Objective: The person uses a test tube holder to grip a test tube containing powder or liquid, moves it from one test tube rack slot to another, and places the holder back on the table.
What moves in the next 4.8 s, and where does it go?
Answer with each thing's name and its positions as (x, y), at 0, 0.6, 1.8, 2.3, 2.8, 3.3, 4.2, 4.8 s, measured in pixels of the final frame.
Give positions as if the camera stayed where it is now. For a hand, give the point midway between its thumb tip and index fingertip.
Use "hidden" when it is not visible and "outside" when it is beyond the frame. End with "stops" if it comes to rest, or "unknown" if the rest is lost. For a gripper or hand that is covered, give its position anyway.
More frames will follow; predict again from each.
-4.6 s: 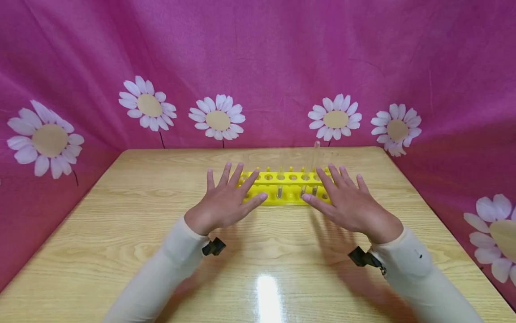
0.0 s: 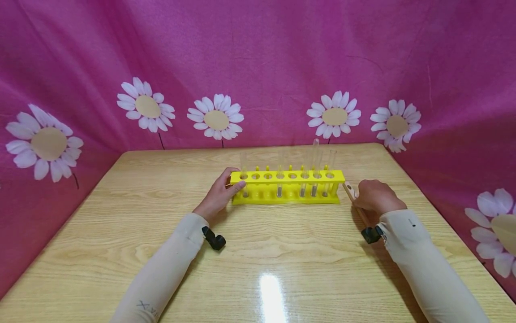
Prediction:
wooden test tube holder: (361, 211) hidden (364, 166) (357, 149) (330, 152) (313, 151) (305, 151) (302, 155)

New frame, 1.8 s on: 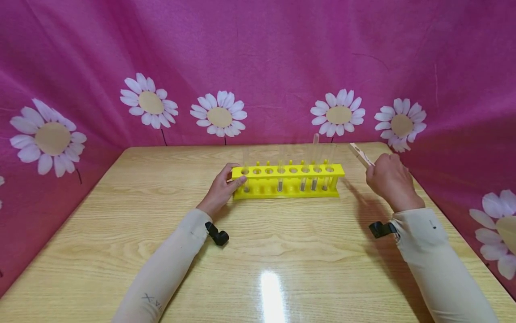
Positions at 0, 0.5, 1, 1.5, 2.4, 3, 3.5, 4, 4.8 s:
wooden test tube holder: (370, 165) (364, 149) (337, 151) (320, 150) (311, 150) (309, 154) (306, 156) stops
right hand: (372, 172) (363, 151) (338, 154) (320, 153) (310, 152) (308, 155) (305, 157) stops

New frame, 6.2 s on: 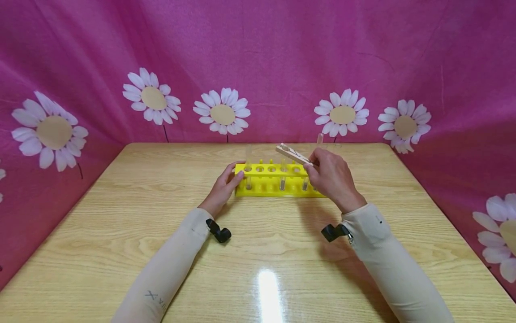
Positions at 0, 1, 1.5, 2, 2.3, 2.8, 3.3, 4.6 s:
wooden test tube holder: (306, 162) (307, 165) (308, 168) (307, 173) stops
right hand: (308, 165) (308, 169) (308, 172) (307, 176) (307, 177) (307, 178) (306, 180) (302, 180)

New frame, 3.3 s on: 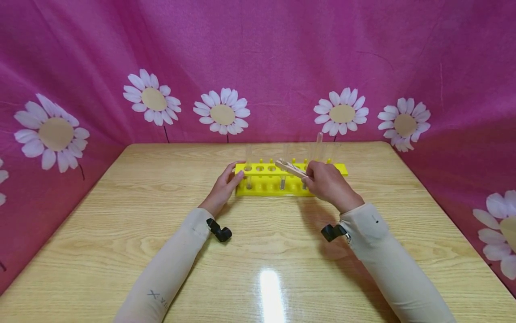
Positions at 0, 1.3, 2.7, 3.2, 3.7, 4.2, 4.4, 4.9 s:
wooden test tube holder: (305, 176) (304, 175) (307, 159) (306, 157) (306, 155) (302, 156) (300, 157) (295, 163)
glass test tube with gray powder: (285, 165) (285, 165) (288, 146) (288, 144) (287, 140) (283, 142) (280, 144) (276, 149)
right hand: (306, 179) (302, 180) (304, 166) (305, 163) (304, 161) (300, 163) (298, 164) (295, 170)

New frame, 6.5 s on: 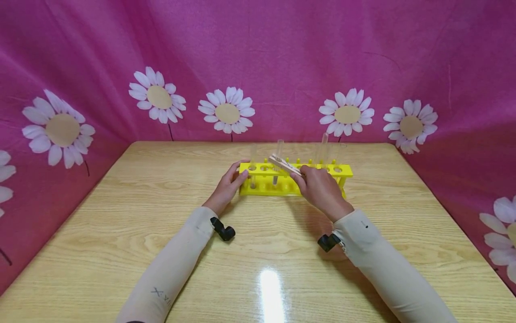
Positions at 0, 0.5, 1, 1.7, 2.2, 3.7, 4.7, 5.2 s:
wooden test tube holder: (297, 171) (295, 174) (296, 174) (297, 172) (299, 169) (300, 159) (306, 152) (320, 147)
right hand: (296, 179) (295, 181) (295, 181) (297, 180) (298, 176) (299, 168) (303, 159) (315, 150)

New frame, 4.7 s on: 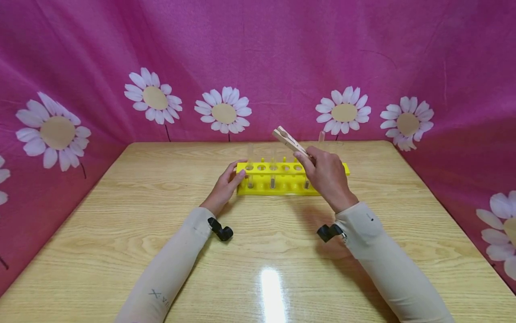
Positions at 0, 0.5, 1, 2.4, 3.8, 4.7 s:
wooden test tube holder: (302, 151) (317, 146) (339, 139) (370, 141) (369, 180) (367, 196)
right hand: (300, 158) (311, 149) (331, 140) (368, 138) (366, 175) (363, 193)

